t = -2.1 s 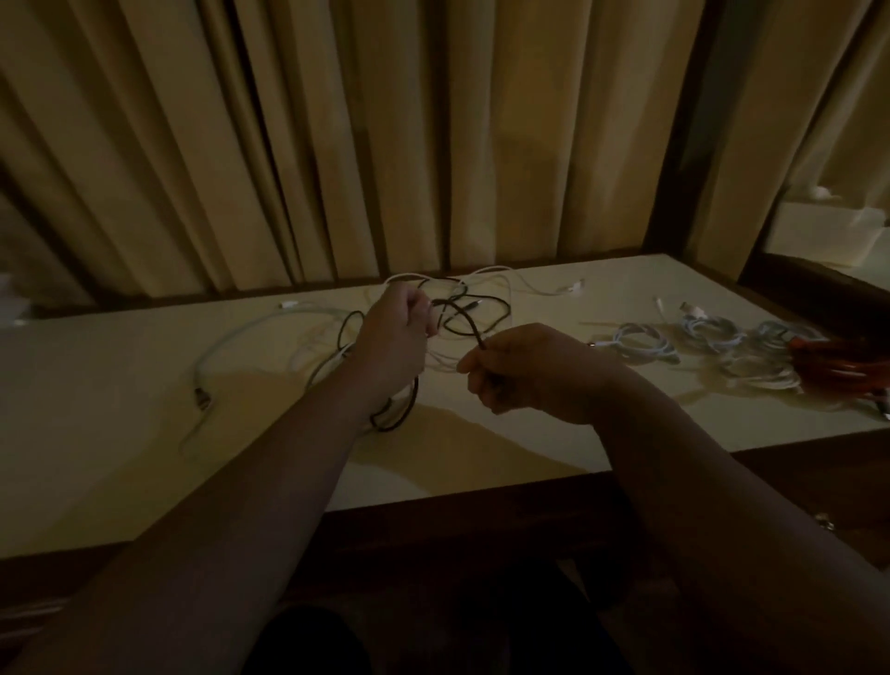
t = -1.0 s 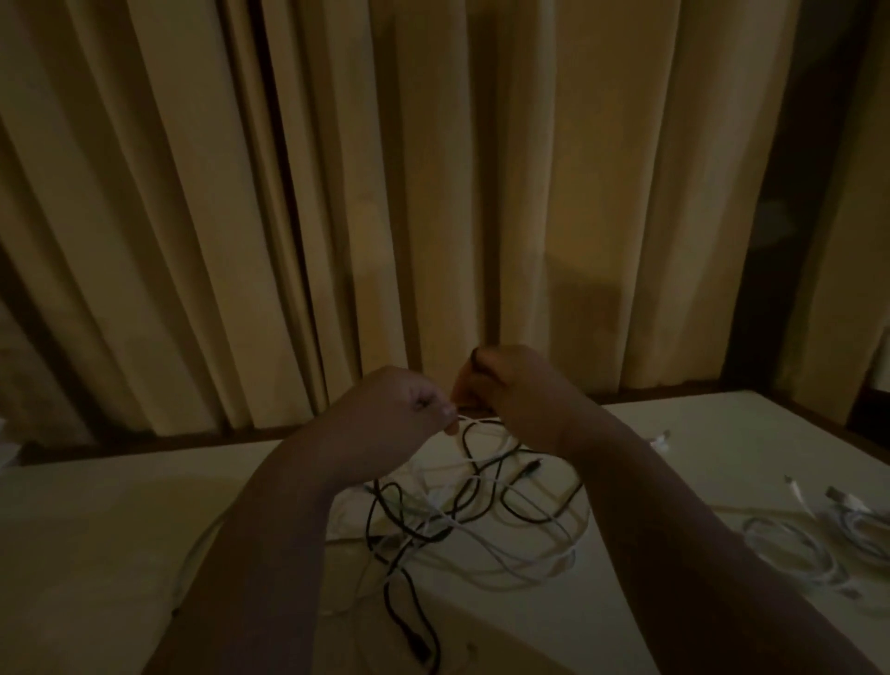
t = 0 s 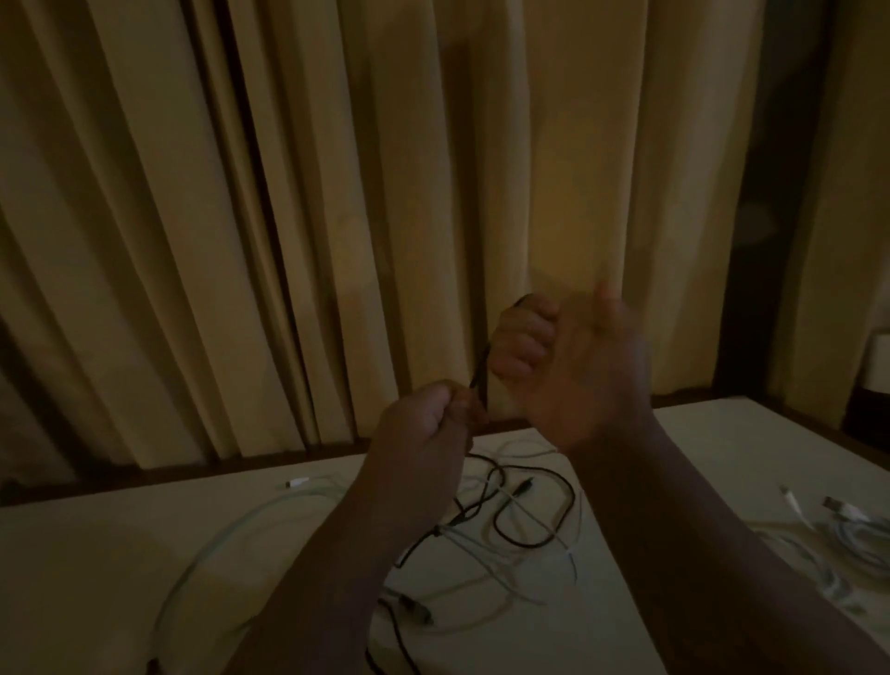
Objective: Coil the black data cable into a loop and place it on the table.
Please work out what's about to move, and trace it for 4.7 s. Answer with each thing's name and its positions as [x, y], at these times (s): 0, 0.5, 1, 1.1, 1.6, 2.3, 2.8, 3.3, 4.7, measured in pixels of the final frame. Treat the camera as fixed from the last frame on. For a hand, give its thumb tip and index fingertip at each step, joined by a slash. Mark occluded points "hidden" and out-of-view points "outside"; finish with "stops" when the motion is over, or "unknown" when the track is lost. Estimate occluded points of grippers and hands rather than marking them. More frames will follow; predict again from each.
black data cable: [481, 369] [537, 399] [452, 403] [451, 413] [463, 364] [513, 364] [489, 442] [476, 356] [478, 444]
left hand: [461, 389]/[481, 427] [511, 428]/[509, 471] [422, 381]/[428, 415] [403, 372]/[416, 402] [449, 388]/[471, 416] [469, 416]/[475, 440] [471, 424]/[458, 441] [448, 374]/[452, 419] [421, 399]/[421, 413]
right hand: [606, 277]/[549, 315] [565, 288]/[539, 323] [462, 358]/[469, 450] [458, 354]/[469, 458] [548, 293]/[519, 370] [534, 290]/[491, 355] [463, 363]/[500, 463] [547, 280]/[532, 351] [449, 370]/[461, 474]

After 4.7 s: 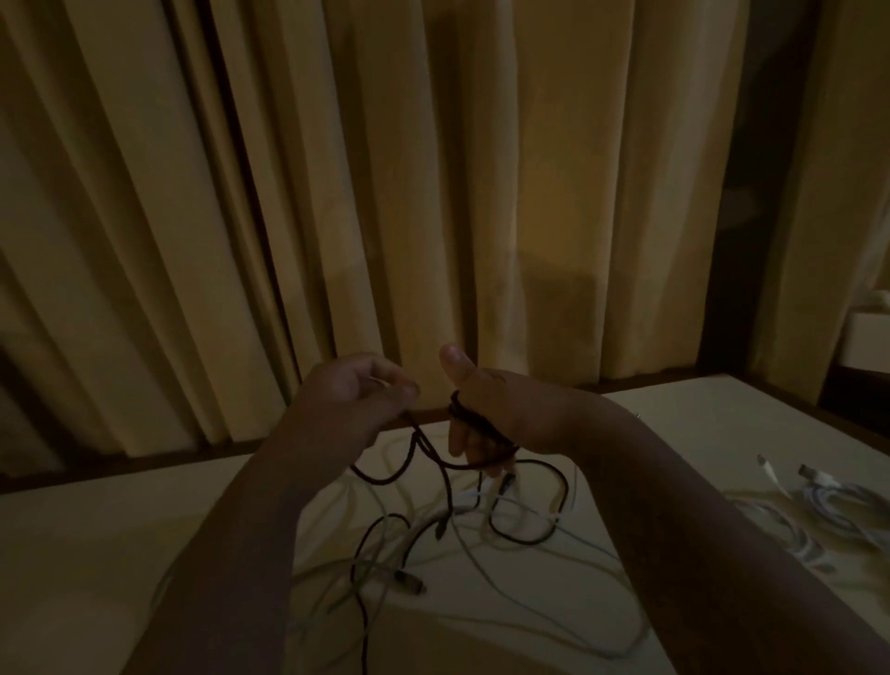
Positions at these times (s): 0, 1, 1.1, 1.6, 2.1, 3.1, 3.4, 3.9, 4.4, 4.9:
black data cable: [470, 420] [454, 382] [453, 385] [465, 384] [457, 377] [467, 379] [470, 367] [510, 347] [464, 445] [467, 420]
left hand: [412, 377]/[413, 391] [444, 342]/[451, 340] [427, 362]/[437, 348] [383, 394]/[393, 389] [473, 408]/[470, 399] [440, 408]/[446, 393] [437, 410]/[456, 414] [456, 435]/[477, 406] [472, 453]/[483, 461] [439, 386]/[422, 437]
right hand: [441, 347]/[453, 450] [457, 346]/[477, 382] [459, 341]/[476, 381] [472, 348]/[495, 369] [461, 351]/[485, 373] [477, 328]/[497, 345] [507, 316]/[513, 334] [567, 296]/[511, 311] [445, 352]/[456, 413] [455, 344]/[473, 445]

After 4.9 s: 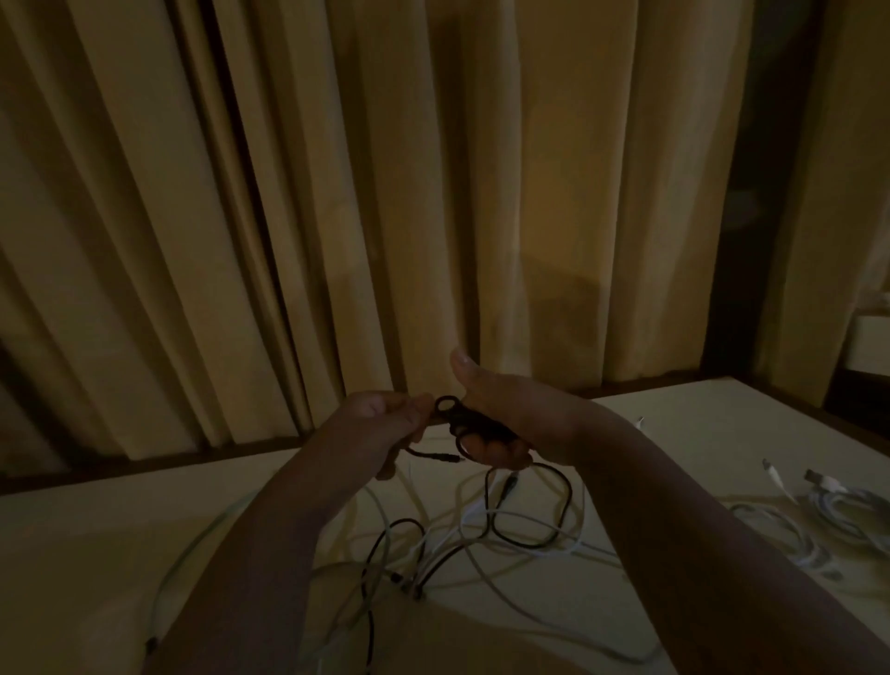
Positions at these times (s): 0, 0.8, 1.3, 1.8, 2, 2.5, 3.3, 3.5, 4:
black data cable: [470, 423] [474, 404] [461, 375] [453, 359] [491, 353] [446, 426] [439, 424] [442, 402] [433, 375]
left hand: [441, 389]/[424, 440] [408, 361]/[400, 411] [435, 383]/[437, 442] [448, 401]/[465, 409] [469, 419]/[486, 438] [455, 385]/[453, 358] [420, 368]/[440, 366] [417, 370]/[434, 354] [410, 353]/[424, 350]
right hand: [458, 347]/[476, 449] [460, 375]/[511, 398] [480, 320]/[494, 345] [487, 311]/[483, 329] [511, 297]/[483, 324] [440, 390]/[463, 412] [440, 348]/[442, 389] [448, 336]/[446, 380] [454, 303]/[447, 362]

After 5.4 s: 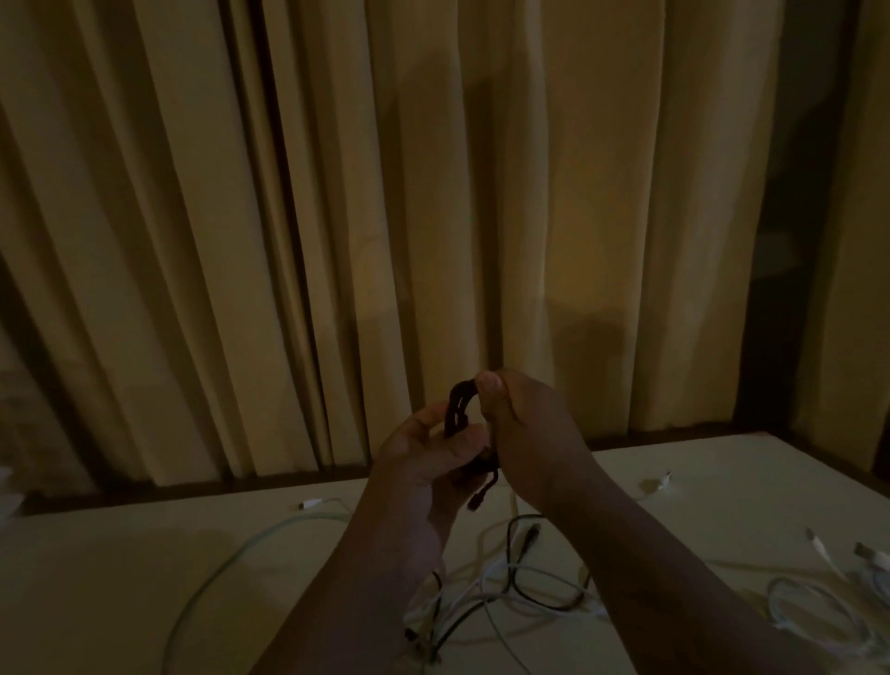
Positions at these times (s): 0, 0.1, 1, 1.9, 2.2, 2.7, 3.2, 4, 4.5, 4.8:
black data cable: [463, 420] [465, 421] [480, 444] [488, 432] [450, 414] [445, 402] [434, 414] [449, 413] [455, 401] [442, 411]
left hand: [492, 434]/[474, 403] [484, 429]/[465, 402] [429, 431]/[453, 431] [413, 400]/[434, 394] [407, 407]/[429, 399] [420, 405]/[449, 399] [407, 413]/[419, 394] [445, 427]/[434, 395] [439, 431]/[449, 401] [413, 407]/[431, 409]
right hand: [484, 369]/[474, 407] [486, 368]/[474, 405] [488, 412]/[506, 435] [507, 418]/[505, 428] [468, 397]/[458, 419] [464, 398]/[449, 401] [446, 415]/[438, 424] [468, 396]/[462, 417] [484, 382]/[466, 405] [468, 401]/[460, 420]

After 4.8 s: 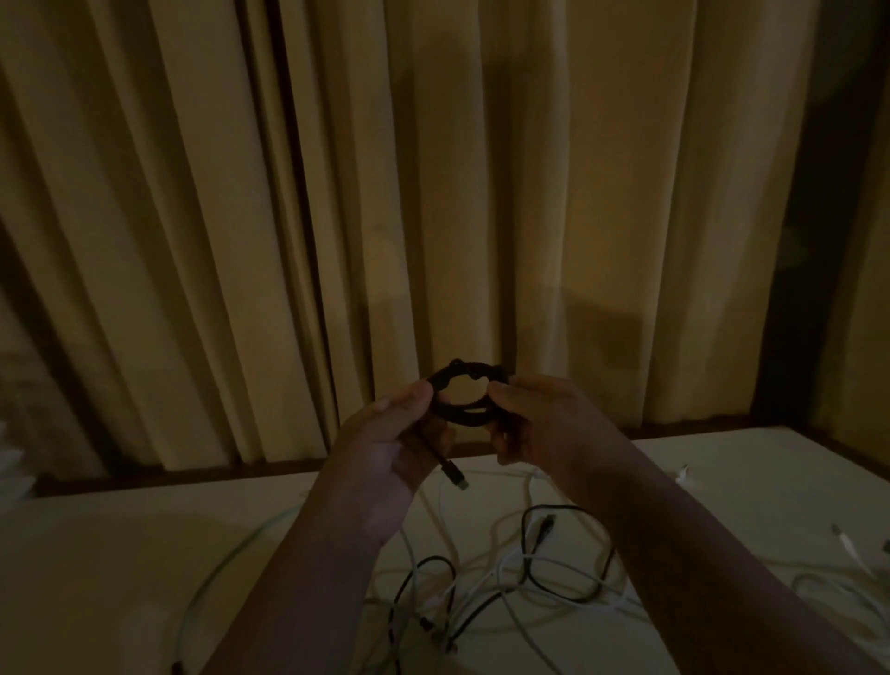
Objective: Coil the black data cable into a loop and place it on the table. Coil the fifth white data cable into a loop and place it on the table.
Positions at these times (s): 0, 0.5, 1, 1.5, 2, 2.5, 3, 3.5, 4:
black data cable: [466, 397] [472, 415] [497, 417] [776, 610] outside outside outside stops
white data cable: [556, 573] [556, 573] [556, 573] [556, 573] [556, 573] [556, 573] [556, 573] outside [459, 389]
left hand: [433, 393]/[451, 396] [443, 415]/[433, 409] [446, 418]/[455, 412] [687, 582]/[703, 587] outside outside outside outside [373, 383]/[372, 408]
right hand: [488, 389]/[479, 407] [498, 405]/[494, 427] [528, 384]/[527, 406] [819, 585]/[822, 589] outside outside outside outside [555, 406]/[559, 428]

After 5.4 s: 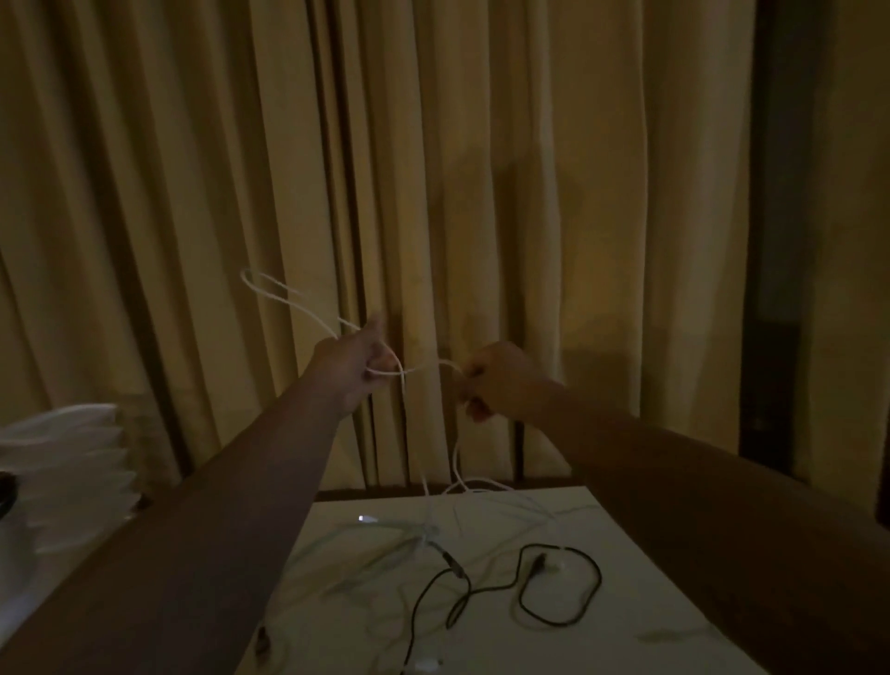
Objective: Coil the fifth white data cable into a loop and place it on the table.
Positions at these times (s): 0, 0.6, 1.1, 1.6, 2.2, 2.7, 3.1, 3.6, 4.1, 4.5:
white data cable: [403, 369] [409, 330] [430, 340] [429, 348] [433, 407] [461, 414] [457, 395] [441, 429] [510, 390] [489, 471]
left hand: [383, 319]/[386, 348] [449, 389]/[440, 392] [471, 383]/[475, 381] [441, 354]/[418, 343] [411, 374]/[410, 378] [432, 405]/[447, 382] [434, 403]/[443, 412] [425, 408]/[432, 409] [496, 440]/[504, 457] [477, 471]/[467, 488]
right hand: [460, 383]/[459, 390] [447, 291]/[451, 300] [445, 284]/[449, 290] [472, 333]/[464, 369] [416, 458]/[416, 472] [467, 424]/[449, 451] [488, 406]/[473, 433] [453, 491]/[436, 490] [502, 393]/[492, 389] [509, 425]/[493, 434]

